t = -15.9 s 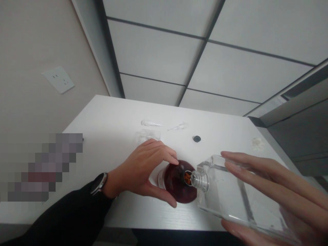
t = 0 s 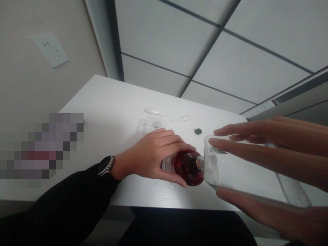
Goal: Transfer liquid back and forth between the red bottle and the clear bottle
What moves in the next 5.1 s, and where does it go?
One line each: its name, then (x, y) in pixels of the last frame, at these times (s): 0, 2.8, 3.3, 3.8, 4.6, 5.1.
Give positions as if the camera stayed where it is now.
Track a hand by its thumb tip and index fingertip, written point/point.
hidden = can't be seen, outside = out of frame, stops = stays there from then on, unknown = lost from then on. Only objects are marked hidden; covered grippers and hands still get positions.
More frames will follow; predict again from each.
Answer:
tall clear square bottle: (250, 171) hidden (254, 172) (245, 165) hidden hidden
left hand: (192, 186)/(193, 153) (193, 189)/(193, 153) (194, 189)/(194, 154) (190, 187)/(196, 140) (176, 144)/(173, 117) (177, 146)/(176, 113)

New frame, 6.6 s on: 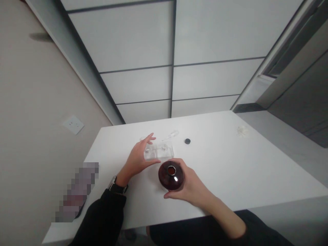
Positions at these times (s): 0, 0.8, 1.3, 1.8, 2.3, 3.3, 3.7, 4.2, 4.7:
dark red round bottle: (171, 176) (189, 167) (204, 160) (199, 164) (195, 167) (191, 170) stops
small clear square bottle: (150, 152) (160, 190) (168, 180) stops
left hand: (161, 161)/(154, 134) (165, 199)/(161, 174) (148, 143)/(147, 139) (164, 203)/(161, 170) (173, 200)/(169, 169) (176, 201)/(168, 169) (177, 202)/(170, 170) stops
right hand: (162, 199)/(166, 163) (178, 181)/(190, 156) (194, 170)/(206, 147) (191, 179)/(200, 151) (188, 179)/(194, 152) (190, 176)/(186, 156) (190, 175)/(185, 155) stops

